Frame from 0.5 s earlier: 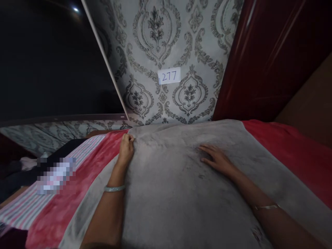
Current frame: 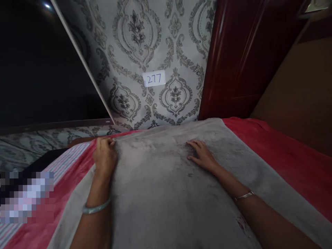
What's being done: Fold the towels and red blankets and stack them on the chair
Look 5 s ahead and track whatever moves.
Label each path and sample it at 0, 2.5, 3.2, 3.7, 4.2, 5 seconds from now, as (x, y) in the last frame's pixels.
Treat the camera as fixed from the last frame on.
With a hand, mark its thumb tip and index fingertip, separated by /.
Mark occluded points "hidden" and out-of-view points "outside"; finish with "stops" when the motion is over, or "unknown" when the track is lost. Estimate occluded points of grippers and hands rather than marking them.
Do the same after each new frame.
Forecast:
gray towel: (174, 183) (176, 183) (173, 184) (178, 176) (177, 176) (179, 177)
left hand: (111, 143)/(112, 143) (102, 153)/(102, 155) (131, 153)/(131, 152) (123, 148)/(121, 147) (123, 150)/(121, 149) (122, 159)/(120, 158)
right hand: (189, 156)/(186, 143) (196, 155)/(195, 155) (195, 153)/(192, 153) (217, 148)/(212, 144) (224, 148)/(214, 142) (226, 147)/(222, 146)

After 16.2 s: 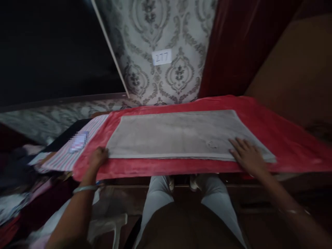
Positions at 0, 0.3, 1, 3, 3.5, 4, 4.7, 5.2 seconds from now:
gray towel: (179, 136) (172, 135) (166, 135) (172, 136) (170, 136) (167, 130) (166, 132) (168, 134)
right hand: (232, 150)/(230, 141) (213, 141)/(211, 133) (226, 137)/(227, 130) (232, 101)/(231, 108) (228, 109)/(229, 111) (246, 127)/(245, 122) (264, 141)/(268, 143) (274, 141)/(273, 147)

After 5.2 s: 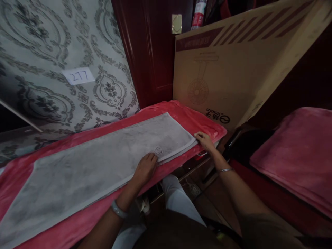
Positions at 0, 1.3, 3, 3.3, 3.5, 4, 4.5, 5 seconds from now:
gray towel: (112, 164) (121, 158) (112, 171) (119, 164) (101, 172) (89, 174) (81, 179) (78, 182)
left hand: (154, 162)/(158, 162) (131, 182)/(134, 177) outside/(25, 227) unknown
right hand: (193, 134)/(195, 138) (194, 140)/(193, 137) (119, 188)/(113, 180) (121, 188)/(114, 180) (121, 188)/(114, 180) (79, 171)/(74, 165) (60, 163)/(64, 162) (63, 162)/(68, 161)

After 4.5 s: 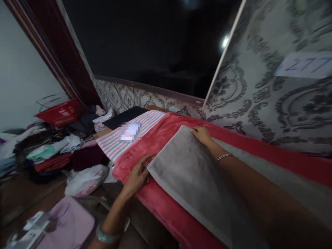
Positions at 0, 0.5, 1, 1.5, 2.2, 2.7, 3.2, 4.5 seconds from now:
gray towel: (239, 187) (221, 177) (228, 180) (239, 182) outside (320, 231) stops
left hand: (157, 163)/(156, 154) (156, 165)/(159, 157) (158, 163)/(155, 160) (154, 162)/(152, 160) (153, 157)/(151, 149) (180, 159)/(174, 145) (214, 154)/(211, 143) (237, 142)/(234, 134)
right hand: (192, 129)/(191, 129) (191, 128)/(192, 129) (190, 127)/(191, 128) (191, 136)/(192, 127) (200, 165)/(201, 152) (205, 192)/(203, 171) (327, 207)/(323, 188) outside

